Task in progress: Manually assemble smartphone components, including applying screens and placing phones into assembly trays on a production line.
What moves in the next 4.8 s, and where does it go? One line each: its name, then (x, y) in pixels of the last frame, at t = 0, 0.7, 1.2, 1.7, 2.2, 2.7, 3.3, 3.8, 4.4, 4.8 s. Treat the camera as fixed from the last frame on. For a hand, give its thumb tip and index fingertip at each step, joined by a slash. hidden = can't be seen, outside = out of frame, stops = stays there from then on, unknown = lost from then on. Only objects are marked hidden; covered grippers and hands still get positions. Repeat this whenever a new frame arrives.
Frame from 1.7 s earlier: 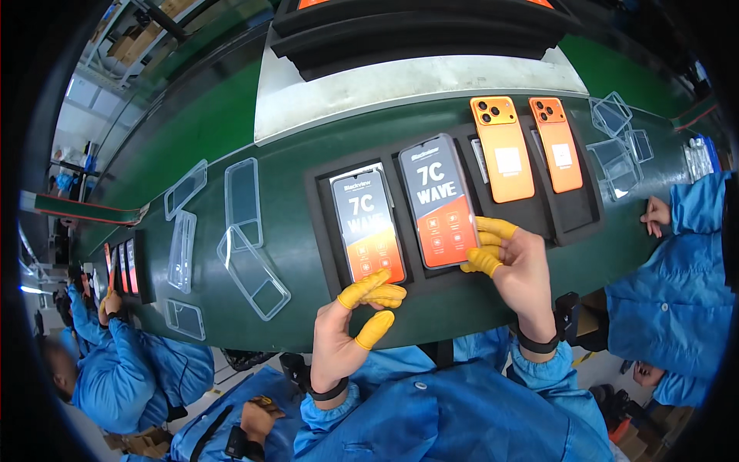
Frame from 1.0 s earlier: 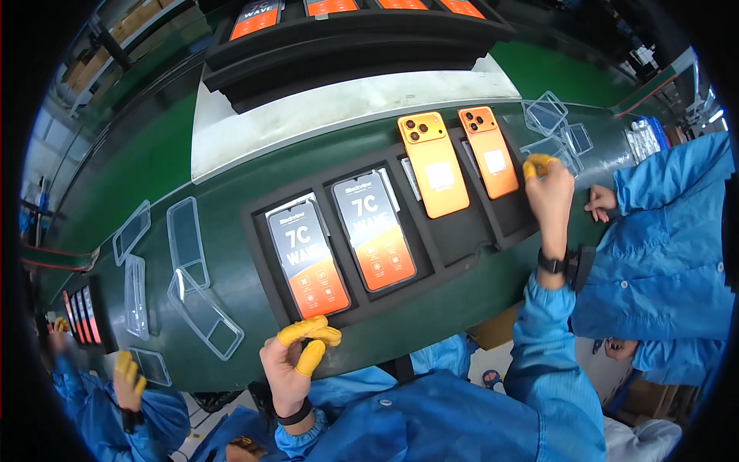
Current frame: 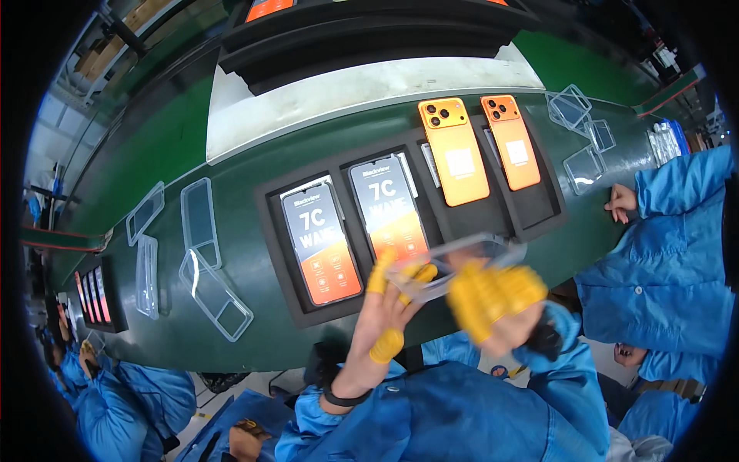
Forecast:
orange smartphone with 7C Wave screen film: (455, 151) (450, 145) (362, 298) (451, 311) (409, 304) (393, 294) (399, 295) (393, 280) (382, 256) (381, 262)
clear phone case: (456, 264) (330, 269) (318, 260) (352, 284) (347, 288) (370, 291) (384, 300) (384, 283) (378, 258) (377, 262)
left hand: (393, 319)/(382, 249) (285, 286)/(285, 250) (326, 290)/(295, 242) (325, 294)/(323, 256) (337, 304)/(318, 248) (316, 311)/(313, 252) (353, 312)/(325, 257) (329, 285)/(319, 242) (307, 284)/(314, 252) (305, 280)/(303, 253)
right hand: (473, 295)/(471, 271) (446, 139)/(472, 107) (392, 326)/(367, 304) (426, 330)/(433, 348) (413, 335)/(395, 330) (406, 331)/(382, 313) (423, 327)/(408, 248) (466, 254)/(444, 232) (429, 294)/(435, 224) (419, 299)/(435, 236)

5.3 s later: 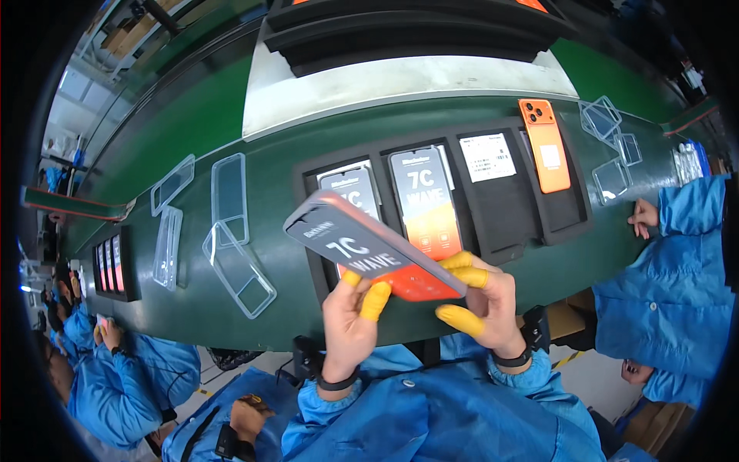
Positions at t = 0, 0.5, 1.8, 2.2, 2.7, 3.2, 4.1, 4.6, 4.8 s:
orange smartphone with 7C Wave screen film: (373, 246) (415, 224) (497, 188) stops
orange smartphone with 7C Wave screen film: (545, 146) (545, 146) (545, 146) (545, 146) (545, 146) (544, 145) (494, 231) (375, 257) (379, 256)
clear phone case: (373, 244) (415, 224) (497, 188) stops
clear phone case: (611, 180) (611, 180) (612, 178) (589, 188) (440, 240) (352, 258) (346, 245) (350, 254) (354, 256)
left hand: (389, 285)/(380, 249) (411, 289)/(400, 259) (414, 326)/(418, 292) (455, 327)/(465, 302) (422, 296)/(409, 226) (325, 260)/(367, 216) (366, 239)/(348, 209) (395, 287)/(381, 257) (397, 288)/(378, 255)
right hand: (438, 309)/(438, 274) (438, 287)/(446, 257) (617, 199)/(620, 189) (591, 193)/(620, 181) (440, 293)/(438, 265) (553, 161)/(570, 151) (507, 236)/(515, 207) (423, 299)/(401, 278) (427, 298)/(407, 278)

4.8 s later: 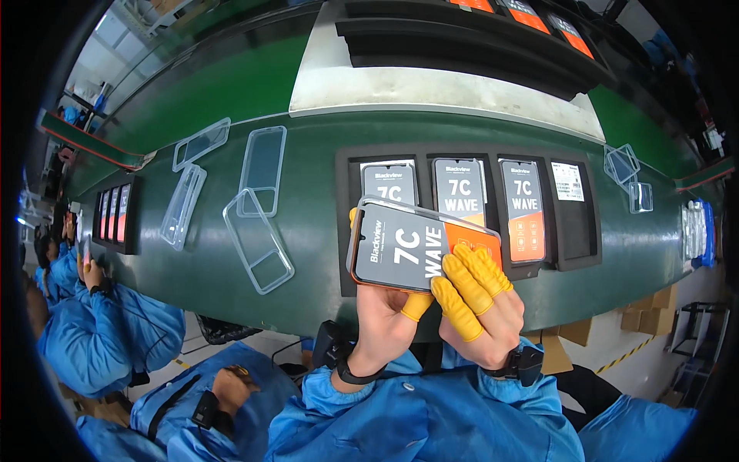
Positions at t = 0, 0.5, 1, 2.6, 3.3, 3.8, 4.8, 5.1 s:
orange smartphone with 7C Wave screen film: (425, 249) (417, 248) (411, 244) (446, 218) (391, 269) (427, 240) (420, 243) (422, 256)
clear phone case: (425, 239) (416, 248) (408, 245) (446, 218) (388, 269) (426, 241) (420, 243) (422, 257)
left hand: (427, 286)/(415, 251) (407, 292)/(373, 235) (349, 270)/(373, 224) (381, 256)/(356, 219) (417, 296)/(415, 247) (417, 314)/(419, 262) (409, 313)/(414, 260) (396, 323)/(412, 266)
right hand: (452, 300)/(441, 277) (442, 306)/(428, 269) (458, 296)/(484, 219) (481, 262)/(492, 217) (451, 297)/(469, 267) (451, 315)/(445, 304) (450, 326)/(436, 306) (451, 342)/(440, 333)

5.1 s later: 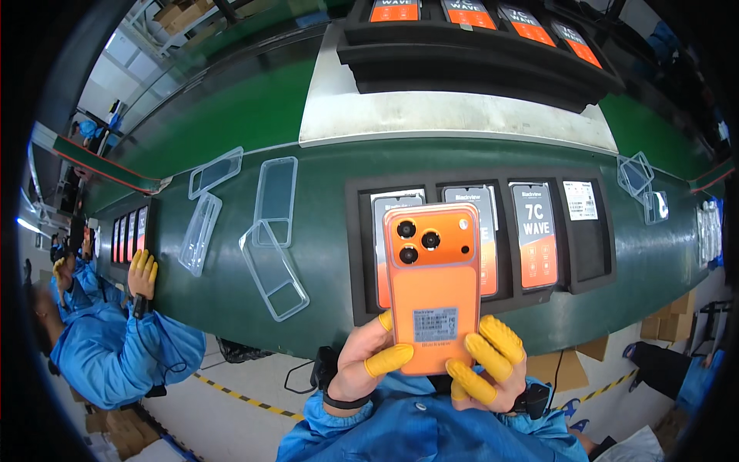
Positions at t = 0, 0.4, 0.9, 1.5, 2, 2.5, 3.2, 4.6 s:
orange smartphone with 7C Wave screen film: (483, 233) (483, 233) (483, 233) (483, 233) (483, 233) (483, 233) (483, 233) outside
orange smartphone with 7C Wave screen film: (535, 233) (535, 233) (535, 233) (535, 233) (535, 233) (535, 233) (535, 233) (518, 17)
orange smartphone with 7C Wave screen film: (433, 289) (437, 309) (452, 314) (453, 320) (494, 296) (592, 214) (590, 230) (572, 38)
orange smartphone with 7C Wave screen film: (382, 248) (382, 248) (382, 248) (382, 248) (382, 248) (382, 248) (382, 248) outside
clear phone case: (535, 233) (535, 233) (535, 233) (535, 233) (535, 233) (535, 233) (535, 233) (518, 17)
clear phone case: (433, 289) (437, 309) (452, 314) (453, 320) (494, 296) (592, 214) (590, 230) (572, 38)
black foam phone tray: (506, 238) (506, 238) (506, 238) (506, 238) (506, 238) (506, 238) (508, 242) (486, 13)
left hand: (405, 356)/(422, 300) (401, 376)/(420, 327) (416, 375)/(433, 322) (413, 375)/(434, 323) (456, 362)/(458, 321) (404, 350)/(406, 317) (358, 282)/(343, 270) (332, 6)/(331, 6)
right hand: (460, 371)/(448, 364) (450, 397)/(448, 389) (472, 339)/(491, 273) (519, 322)/(535, 277) (520, 330)/(522, 296) (596, 251)/(604, 226) (618, 249)/(615, 250) (608, 55)/(610, 60)

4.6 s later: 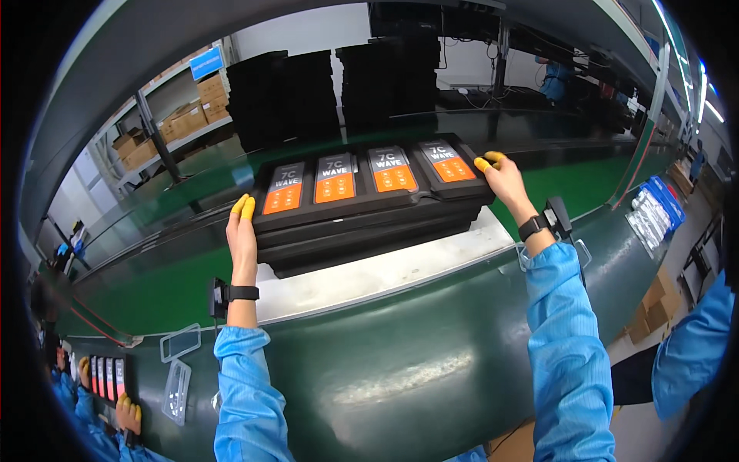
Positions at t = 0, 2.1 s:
orange smartphone with 7C Wave screen film: (335, 178) (316, 177)
orange smartphone with 7C Wave screen film: (391, 170) (370, 166)
orange smartphone with 7C Wave screen film: (446, 162) (423, 156)
clear phone case: (391, 170) (370, 166)
clear phone case: (446, 162) (423, 156)
left hand: (245, 203)/(246, 198) (299, 259)/(256, 237)
right hand: (479, 162)/(485, 162) (441, 220)/(455, 194)

